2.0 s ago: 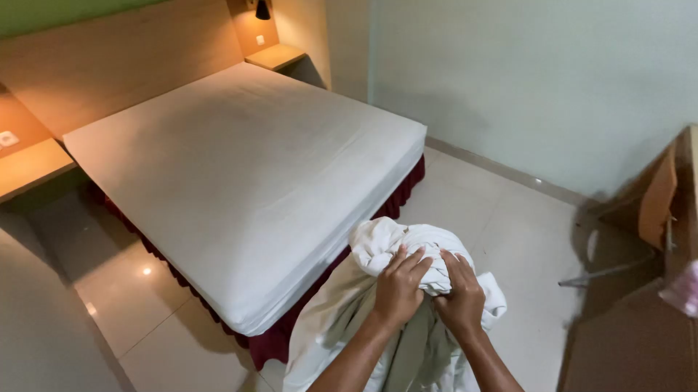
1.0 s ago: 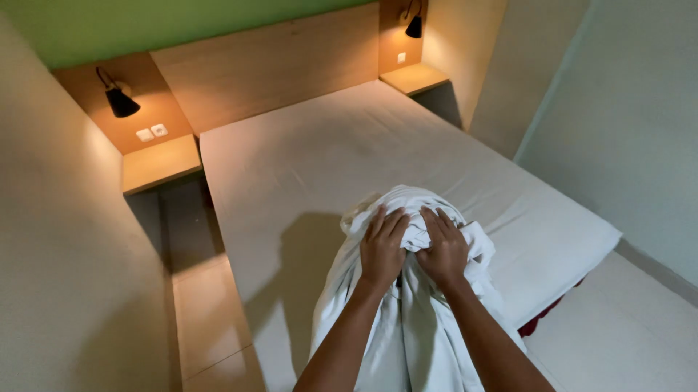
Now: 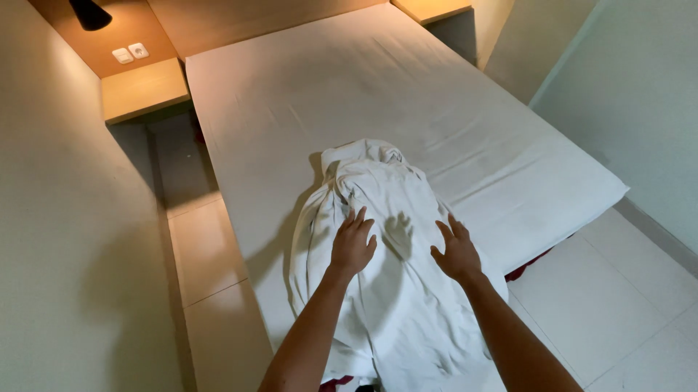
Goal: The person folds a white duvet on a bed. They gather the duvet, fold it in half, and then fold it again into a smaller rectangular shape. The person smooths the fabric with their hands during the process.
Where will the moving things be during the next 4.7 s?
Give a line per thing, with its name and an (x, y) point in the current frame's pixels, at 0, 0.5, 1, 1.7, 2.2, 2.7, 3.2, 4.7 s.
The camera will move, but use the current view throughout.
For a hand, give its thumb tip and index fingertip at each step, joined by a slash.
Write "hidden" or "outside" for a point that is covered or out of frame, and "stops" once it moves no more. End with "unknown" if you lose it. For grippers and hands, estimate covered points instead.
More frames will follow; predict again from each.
left hand: (374, 237)/(372, 222) (373, 279)/(371, 256) (344, 319)/(342, 291) (276, 354)/(273, 321) (240, 343)/(240, 311) (243, 331)/(248, 301) (286, 279)/(293, 252) (320, 193)/(333, 178)
right hand: (432, 249)/(438, 220) (476, 299)/(484, 268) (472, 326)/(481, 293) (424, 343)/(431, 310) (388, 339)/(395, 306) (383, 338)/(395, 309) (391, 307)/(410, 280) (384, 279)/(409, 263)

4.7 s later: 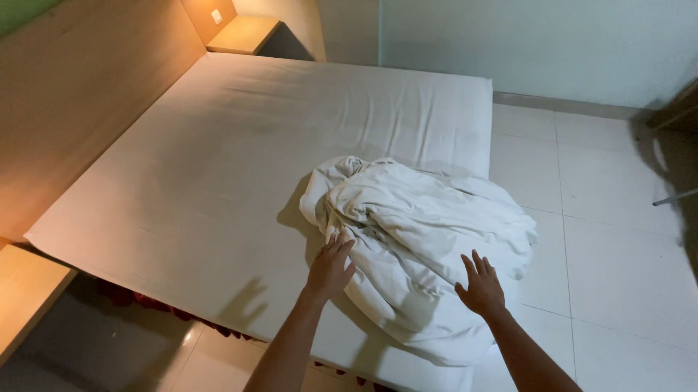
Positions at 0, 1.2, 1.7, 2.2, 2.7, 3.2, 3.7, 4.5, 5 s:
white duvet: (420, 245) (435, 256) (431, 257) (418, 259) (420, 268) (391, 243) (389, 260) (400, 271) (400, 279)
left hand: (353, 263)/(352, 240) (455, 286)/(468, 250) (462, 281)/(476, 270) (419, 275)/(437, 260) (302, 210)/(318, 193) (238, 205)/(241, 185) (297, 224)/(311, 202) (336, 278)/(364, 240) (353, 272)/(380, 259)
right hand: (457, 285)/(464, 254) (487, 303)/(489, 272) (487, 306)/(504, 272) (492, 328)/(513, 293) (391, 243)/(393, 200) (308, 220)/(303, 184) (319, 244)/(325, 209) (347, 276)/(388, 250) (393, 338)/(435, 316)

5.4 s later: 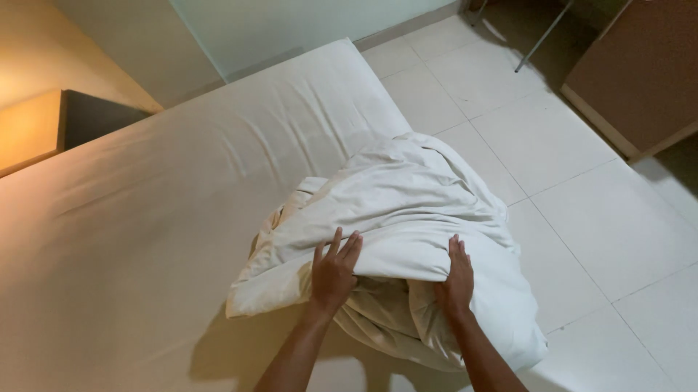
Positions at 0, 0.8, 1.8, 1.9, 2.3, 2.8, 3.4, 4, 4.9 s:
white duvet: (398, 245) (345, 237) (320, 242) (323, 242) (337, 233) (330, 235) (350, 237) (340, 244) (348, 246)
left hand: (344, 266)/(358, 235) (163, 289)/(154, 252) (211, 261)/(210, 237) (211, 255)/(205, 233) (220, 261)/(210, 232) (260, 236)/(261, 213) (268, 228)/(264, 208) (291, 227)/(285, 202) (293, 221)/(272, 191)
right hand: (431, 264)/(453, 235) (248, 236)/(241, 202) (247, 266)/(242, 219) (266, 268)/(264, 222) (316, 252)/(300, 226) (276, 237)/(273, 206) (340, 257)/(339, 225) (310, 231)/(298, 203) (383, 220)/(378, 190)

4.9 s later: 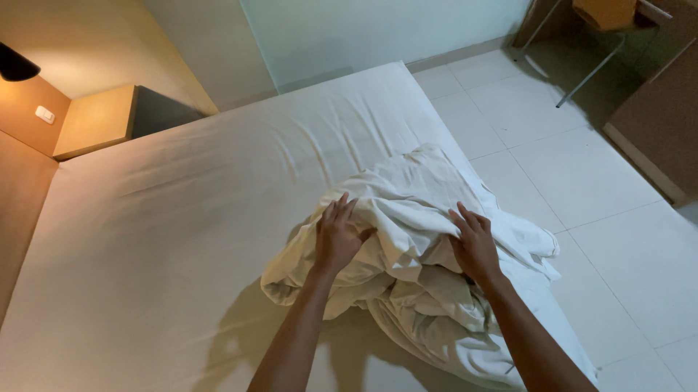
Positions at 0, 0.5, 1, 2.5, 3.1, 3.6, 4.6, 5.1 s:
white duvet: (420, 261) (414, 263) (437, 248) (480, 290) (502, 255) (530, 232) (501, 191) (477, 168)
left hand: (372, 230)/(354, 200) (374, 230)/(369, 222) (384, 256)/(378, 233) (445, 338)/(443, 311) (510, 276)/(500, 250) (528, 240)/(516, 219) (488, 164)/(479, 143) (490, 107)/(488, 97)
right hand: (451, 240)/(450, 211) (399, 253)/(407, 201) (401, 248)/(387, 222) (488, 329)/(461, 303) (542, 259)/(521, 238) (589, 208)/(566, 190) (533, 114)/(519, 103) (493, 112)/(471, 82)

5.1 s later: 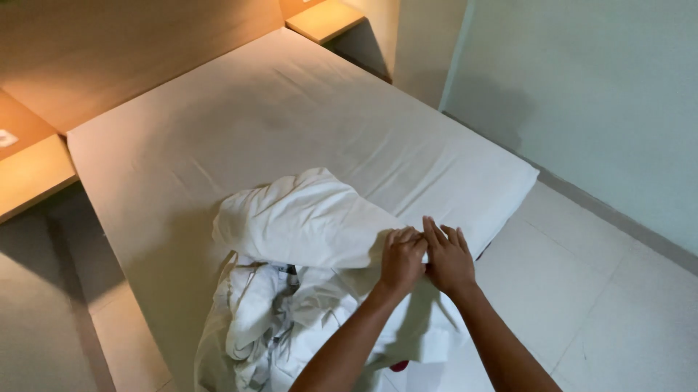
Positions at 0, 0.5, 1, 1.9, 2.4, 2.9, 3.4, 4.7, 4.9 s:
white duvet: (322, 272) (346, 269) (350, 260) (339, 233) (337, 226) (337, 232) (321, 240) (302, 247) (306, 248)
left hand: (418, 256)/(425, 245) (400, 229)/(408, 207) (350, 216)/(348, 193) (356, 169)/(350, 153) (337, 175)/(326, 157) (368, 168)/(365, 159) (322, 195)/(313, 178) (306, 214)/(293, 193) (295, 225)/(279, 206)
right hand: (424, 268)/(427, 217) (454, 233)/(440, 204) (449, 204)/(437, 183) (411, 157)/(405, 152) (402, 156)/(395, 146) (367, 168)/(350, 143) (367, 165)/(348, 153) (342, 169)/(323, 163) (351, 158)/(332, 153)

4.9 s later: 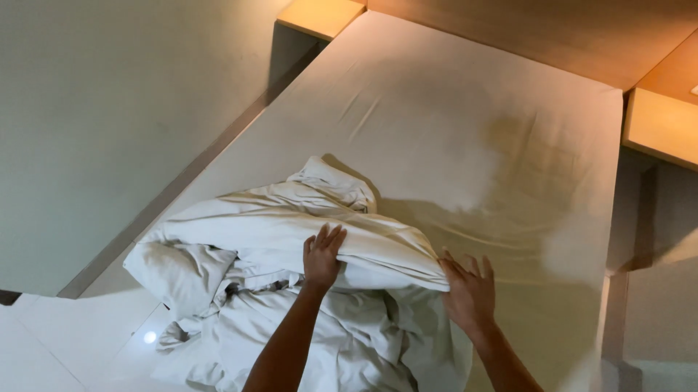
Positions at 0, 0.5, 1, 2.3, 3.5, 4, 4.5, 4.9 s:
white duvet: (300, 283) (316, 286) (299, 288) (308, 294) (319, 293) (329, 295) stops
left hand: (336, 257)/(344, 230) (378, 254)/(390, 233) (391, 281)/(403, 265) (359, 256)/(367, 233) (405, 247)/(413, 238) (416, 278)/(427, 264) (347, 255)/(360, 233) (408, 257)/(424, 243)
right hand: (451, 287)/(442, 258) (496, 316)/(495, 287) (403, 300)/(425, 262) (412, 280)/(425, 251) (442, 283)/(470, 240) (423, 292)/(434, 257) (457, 300)/(448, 266) (460, 297)/(471, 257)

